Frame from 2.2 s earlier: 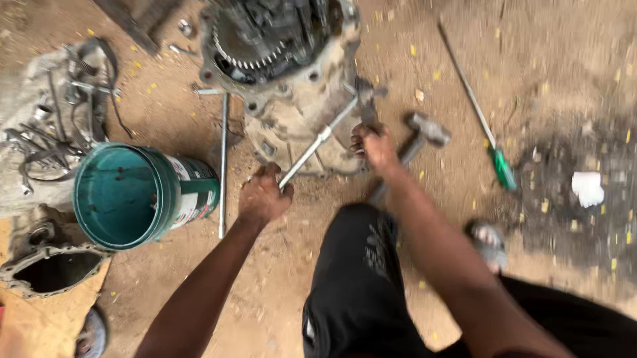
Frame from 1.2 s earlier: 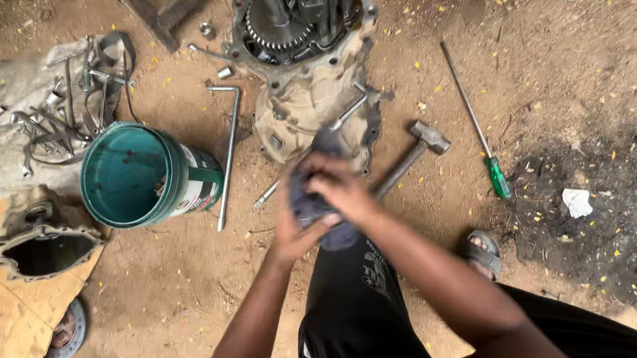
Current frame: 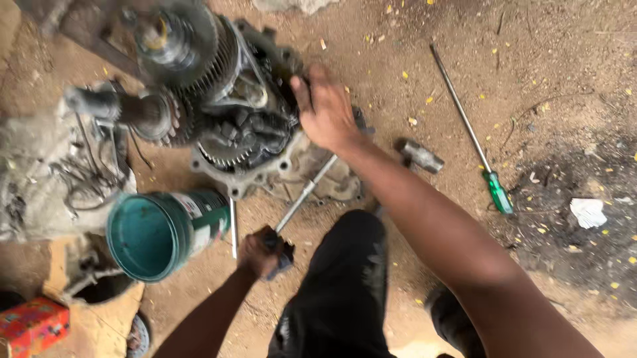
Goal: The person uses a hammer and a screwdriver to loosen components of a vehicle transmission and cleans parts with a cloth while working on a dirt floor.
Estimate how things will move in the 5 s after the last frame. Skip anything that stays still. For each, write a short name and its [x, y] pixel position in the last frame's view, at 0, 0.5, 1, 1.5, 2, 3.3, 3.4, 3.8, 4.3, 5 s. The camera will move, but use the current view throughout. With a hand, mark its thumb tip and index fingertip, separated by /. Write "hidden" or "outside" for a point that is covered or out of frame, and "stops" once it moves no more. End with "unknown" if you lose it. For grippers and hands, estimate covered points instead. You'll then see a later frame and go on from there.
L-shaped steel hex key: [326, 167] [338, 169] [338, 170] [338, 167] [347, 162] [337, 183] [358, 176] [411, 155] [517, 114] [412, 174]
straight steel socket tube: [295, 207] [300, 217] [301, 218] [305, 214] [309, 207] [279, 235] [271, 239] [266, 267] hidden hidden
dark blue cloth: [276, 252] [275, 254] [278, 247] [283, 245] [283, 238] [238, 313] [228, 310] [243, 311] [309, 276] [457, 195]
left hand: [283, 240]/[275, 239] [285, 252]/[274, 235] [286, 249]/[278, 244] [294, 244]/[284, 241] [289, 243]/[282, 237] [252, 287]/[253, 279] [242, 286]/[244, 280] [255, 296]/[247, 281] [253, 261]/[245, 237] [456, 226]/[437, 211]
right hand: [298, 73]/[308, 71] [323, 65]/[314, 69] [307, 67]/[305, 90] [308, 68]/[313, 90] [383, 95]/[381, 97] [344, 174]/[336, 170] [366, 165]/[357, 161] [464, 187]/[457, 186] [476, 98]/[491, 117] [437, 213]/[421, 184]

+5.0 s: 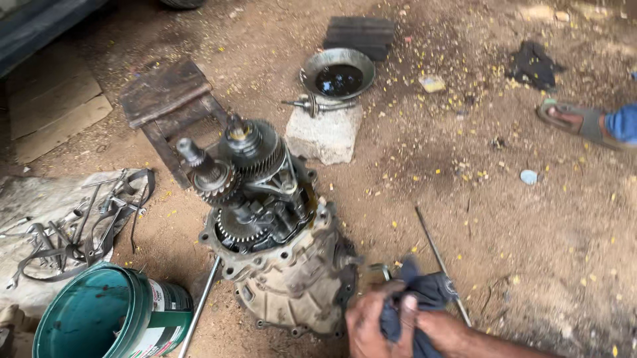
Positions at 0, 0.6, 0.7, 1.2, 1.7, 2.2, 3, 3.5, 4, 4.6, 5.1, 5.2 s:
L-shaped steel hex key: [384, 272] outside outside [391, 244] [507, 249] [505, 252] [479, 290] stops
dark blue cloth: [418, 303] [275, 352] [273, 349] outside outside stops
left hand: [410, 298]/[398, 286] [262, 328]/[245, 332] [281, 335]/[247, 336] outside outside [181, 326]/[156, 329] [180, 295]/[157, 300] [253, 232]/[206, 226] [244, 225]/[214, 219] [241, 220]/[200, 222] [251, 212]/[202, 207] [250, 213]/[202, 209]
right hand: [402, 323]/[391, 299] [302, 352]/[296, 348] [295, 357]/[290, 352] [402, 259]/[398, 260] [509, 255]/[514, 253] [509, 260]/[512, 261] [471, 246]/[479, 230] [493, 250]/[495, 250] [451, 232]/[452, 222] [485, 249]/[477, 238] [465, 248]/[468, 228] [471, 251]/[470, 234]

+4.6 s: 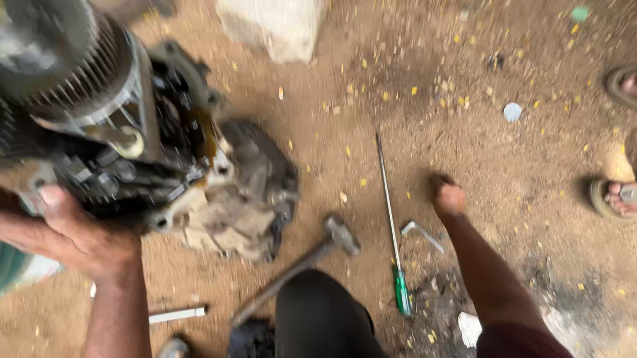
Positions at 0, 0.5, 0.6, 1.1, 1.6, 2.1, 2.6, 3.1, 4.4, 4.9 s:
left hand: [53, 192]/outside [38, 199]/outside [38, 199]/outside [28, 191]/outside [35, 180]/outside [16, 164]/outside [9, 183]/outside [1, 182]/outside [17, 175]/outside [44, 154]/outside
right hand: [439, 187]/[434, 174] [419, 185]/[428, 163] [425, 189]/[428, 170] [430, 188]/[436, 176] [431, 207]/[433, 206] [453, 209]/[455, 212] [299, 255]/[307, 237] [264, 199]/[260, 194] [288, 210]/[287, 199] [272, 216]/[270, 206]

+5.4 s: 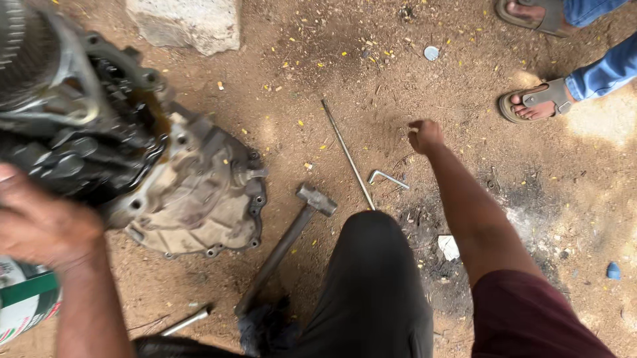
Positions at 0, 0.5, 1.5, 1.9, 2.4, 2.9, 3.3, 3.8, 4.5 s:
L-shaped steel hex key: [387, 177] [387, 177] [387, 177] [387, 177] [387, 177] [387, 177] [387, 177] [379, 169] [231, 179]
right hand: [408, 132]/[405, 123] [389, 136]/[400, 112] [369, 117]/[371, 116] [270, 216]/[268, 217] [221, 179]/[214, 180] [247, 176]/[245, 170] [383, 117]/[385, 121] [388, 177]/[389, 171] [239, 184]/[235, 173]

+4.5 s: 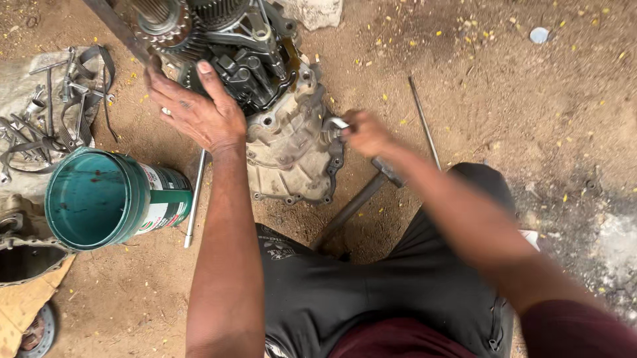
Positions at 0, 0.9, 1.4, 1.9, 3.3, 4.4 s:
L-shaped steel hex key: [341, 124] [328, 136] [331, 132] [321, 147] [307, 150] [314, 140]
left hand: [202, 64]/[149, 60] [214, 65]/[164, 63] [213, 65]/[163, 61] [213, 65]/[162, 66] [246, 116]/[196, 104] [304, 146]/[300, 146]
right hand: [342, 135]/[339, 127] [325, 137]/[320, 136] [328, 134]/[325, 133] [324, 134]/[316, 134] [319, 128]/[320, 129] [373, 190]/[385, 195]

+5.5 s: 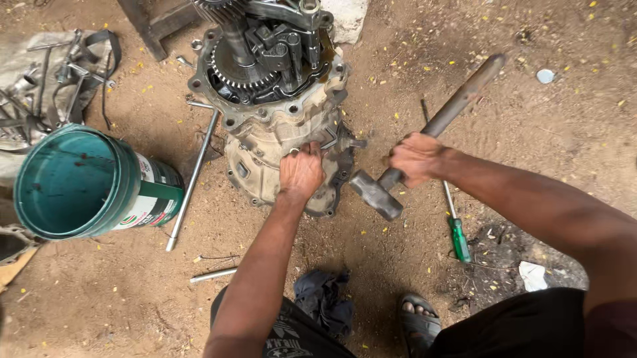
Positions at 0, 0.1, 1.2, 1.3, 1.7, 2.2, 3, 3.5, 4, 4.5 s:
short sledge hammer: [413, 156] [407, 154] [393, 143] [395, 134] [397, 137] [398, 128] [399, 140] [404, 124] [419, 177] [375, 183]
left hand: [309, 163]/[309, 143] [309, 163]/[309, 143] [320, 157]/[314, 155] [318, 157]/[315, 157] [318, 159]/[315, 157] [314, 157]/[315, 169] [314, 155]/[314, 170] [315, 160]/[314, 166] [316, 162]/[310, 145] [311, 155]/[309, 145]
right hand: [416, 166]/[400, 161] [405, 167]/[391, 163] [393, 159]/[392, 154] [392, 157]/[392, 152] [396, 153]/[391, 147] [394, 147]/[392, 141] [392, 153]/[391, 147] [395, 149]/[394, 143] [408, 193]/[407, 188] [334, 134]/[332, 149]

